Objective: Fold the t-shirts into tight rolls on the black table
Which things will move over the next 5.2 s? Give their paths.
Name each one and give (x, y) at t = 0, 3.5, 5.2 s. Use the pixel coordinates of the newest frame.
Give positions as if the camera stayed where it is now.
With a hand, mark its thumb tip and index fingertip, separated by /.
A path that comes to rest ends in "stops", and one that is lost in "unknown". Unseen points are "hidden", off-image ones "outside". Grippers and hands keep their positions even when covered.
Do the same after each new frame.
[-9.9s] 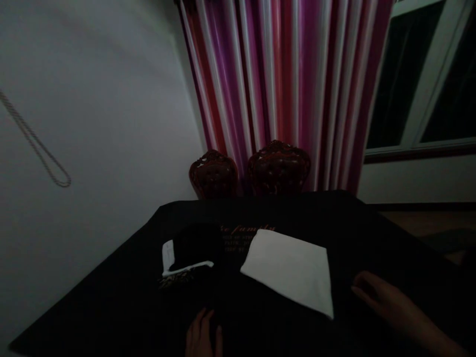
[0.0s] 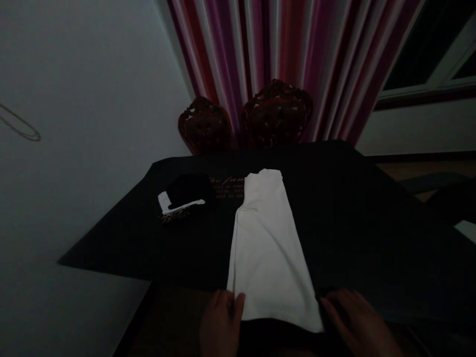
white t-shirt with small red logo: (269, 258) hidden (415, 219)
black WE11DONE t-shirt: (189, 188) (185, 189) (291, 230)
left hand: (239, 293)/(237, 306) (207, 180)/(206, 176) (209, 163)/(212, 169)

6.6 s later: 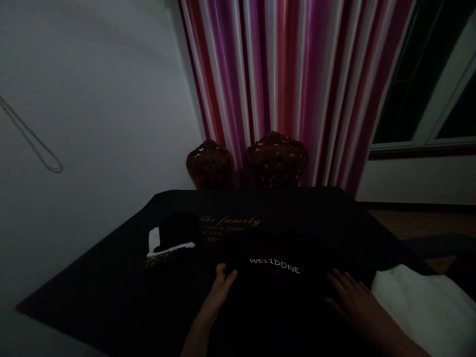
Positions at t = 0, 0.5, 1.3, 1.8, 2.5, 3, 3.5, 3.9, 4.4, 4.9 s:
black WE11DONE t-shirt: (275, 283) (277, 291) (255, 295) (235, 291) (239, 279) (246, 280) (254, 264) (252, 270) (257, 265) (274, 267)
right hand: (329, 298)/(326, 278) (332, 250)/(334, 244) (260, 220)/(261, 214) (238, 226)/(241, 221) (255, 239)/(260, 234) (296, 219)/(317, 207) (285, 191)/(291, 183) (275, 231)/(274, 223) (250, 252)/(256, 231) (240, 314)/(244, 274)

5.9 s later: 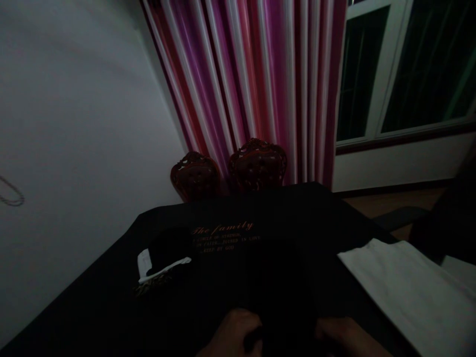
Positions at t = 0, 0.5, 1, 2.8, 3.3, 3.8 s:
black WE11DONE t-shirt: (283, 297) (281, 303) (292, 298) hidden hidden (361, 282)
black Chanel logo t-shirt: (169, 247) (169, 247) (169, 247) (169, 247) (161, 244) (230, 292)
left hand: (258, 337)/(265, 321) (264, 305)/(252, 310) (278, 290)/(268, 289) (195, 258)/(194, 244) (162, 250)/(159, 247) outside/(215, 334)
right hand: (324, 343)/(316, 348) (311, 311)/(325, 308) (336, 295)/(330, 291) unknown

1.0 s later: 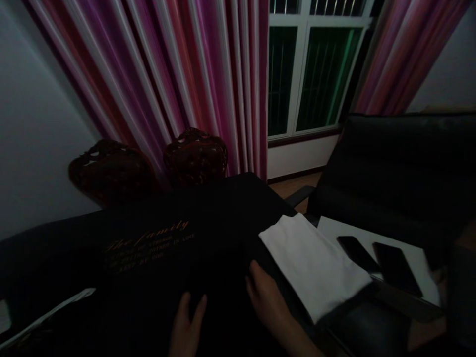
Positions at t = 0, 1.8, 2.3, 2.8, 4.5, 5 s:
black WE11DONE t-shirt: (219, 293) hidden hidden (269, 259) stops
black Chanel logo t-shirt: (48, 283) (43, 290) (27, 289) (146, 318) (184, 282) (203, 289)
left hand: (200, 294)/(194, 294) (93, 293)/(93, 273) (19, 303)/(13, 299) outside outside/(1, 233) (149, 308)/(153, 284)

